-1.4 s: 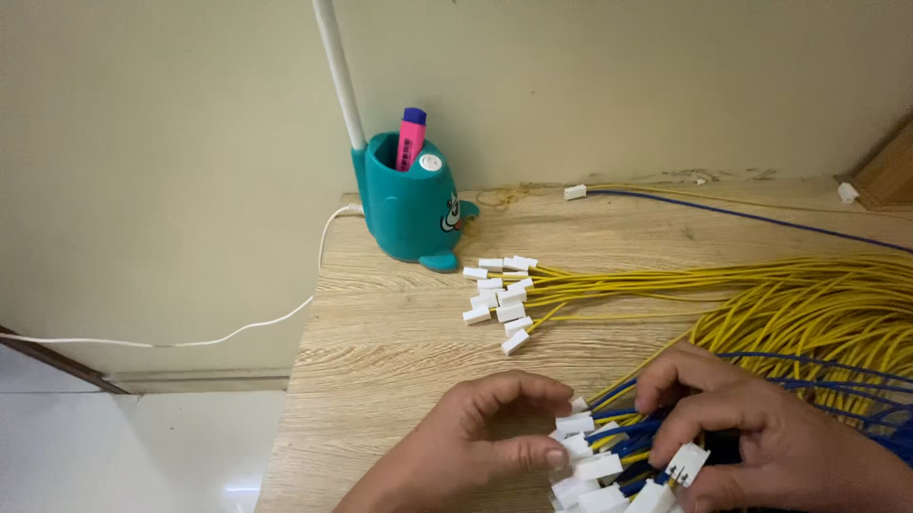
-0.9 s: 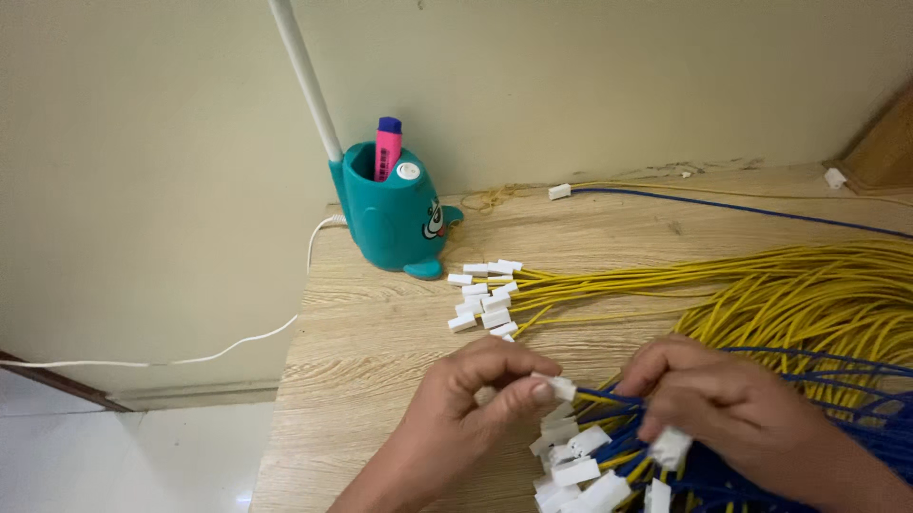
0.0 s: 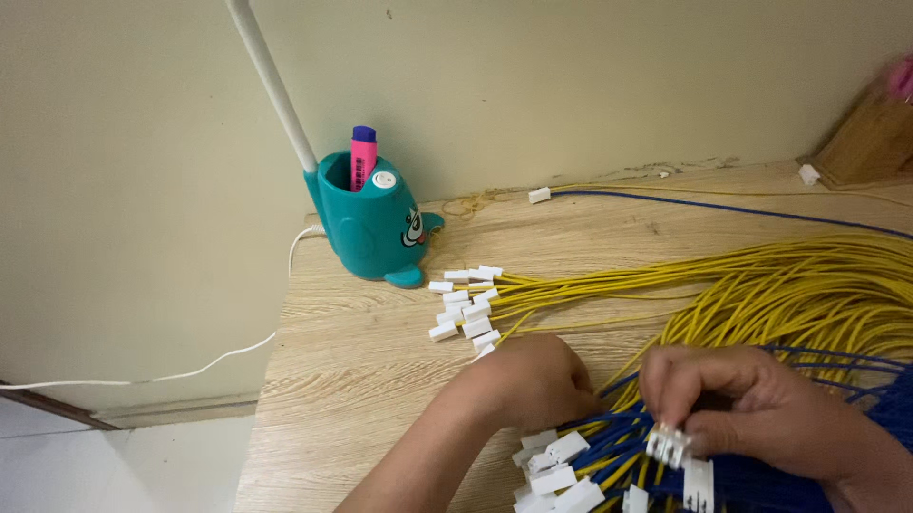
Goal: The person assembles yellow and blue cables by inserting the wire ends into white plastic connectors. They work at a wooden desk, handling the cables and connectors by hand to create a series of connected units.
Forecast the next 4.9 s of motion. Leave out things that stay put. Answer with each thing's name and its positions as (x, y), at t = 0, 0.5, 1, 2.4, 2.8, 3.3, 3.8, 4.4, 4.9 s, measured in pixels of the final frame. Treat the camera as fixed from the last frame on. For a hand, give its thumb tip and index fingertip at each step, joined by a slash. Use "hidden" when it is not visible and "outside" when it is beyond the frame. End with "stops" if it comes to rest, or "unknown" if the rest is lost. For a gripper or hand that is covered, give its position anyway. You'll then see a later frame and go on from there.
yellow wire with white connector: hidden (530, 374) hidden (536, 363) (537, 353) (539, 353) (540, 348) (543, 354) (546, 359)
blue wire with metal terminal: hidden hidden hidden hidden hidden outside (597, 347) (482, 387) (579, 347)
bunch of blue-yellow cables with white connectors: (668, 445) (669, 443) (664, 449) (610, 457) stops
blue-yellow cable with white connector: (521, 399) (513, 397) (545, 400) hidden hidden hidden hidden hidden hidden
left hand: (609, 407)/(576, 417) (562, 345)/(578, 373) (559, 406)/(563, 381) (535, 366)/(532, 341) (521, 342)/(527, 336) (521, 337)/(527, 353) (526, 329)/(527, 322) (525, 354)/(532, 328) (534, 335)/(531, 336)
right hand: (683, 440)/(669, 441) (690, 441)/(670, 444) (685, 444)/(668, 446) outside outside outside (625, 373)/(598, 347) (482, 408)/(464, 394) (587, 365)/(582, 364)

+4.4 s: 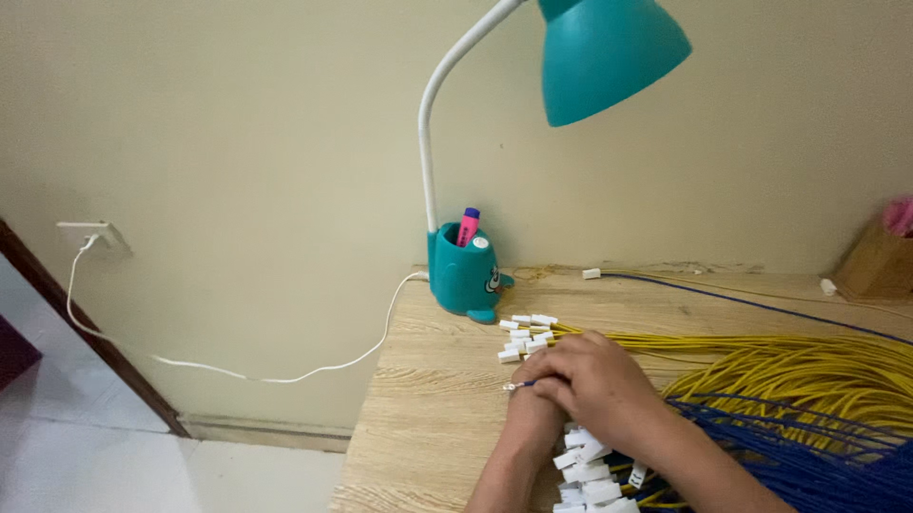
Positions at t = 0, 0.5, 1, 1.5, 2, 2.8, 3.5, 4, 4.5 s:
yellow wire with white connector: (579, 367) (580, 369) (584, 366) (583, 366) (584, 368) (596, 375) (600, 389) (569, 402) (569, 402)
blue wire with metal terminal: (531, 383) (605, 367) (625, 373) (622, 375) (620, 374) (614, 379) (610, 389) (606, 401) (606, 401)
left hand: (564, 371)/(571, 351) (572, 356)/(570, 359) (568, 351)/(571, 357) (567, 353)/(572, 359) (566, 352)/(572, 362) (583, 362)/(581, 371) (591, 380)/(589, 387) (542, 386)/(540, 364) (538, 384)/(535, 368)
right hand: (531, 390)/(519, 379) (609, 372)/(606, 373) (633, 379)/(635, 378) (629, 379)/(632, 377) (630, 378)/(633, 378) (620, 381)/(626, 381) (615, 392)/(615, 391) (587, 340)/(580, 336) (588, 352)/(589, 352)

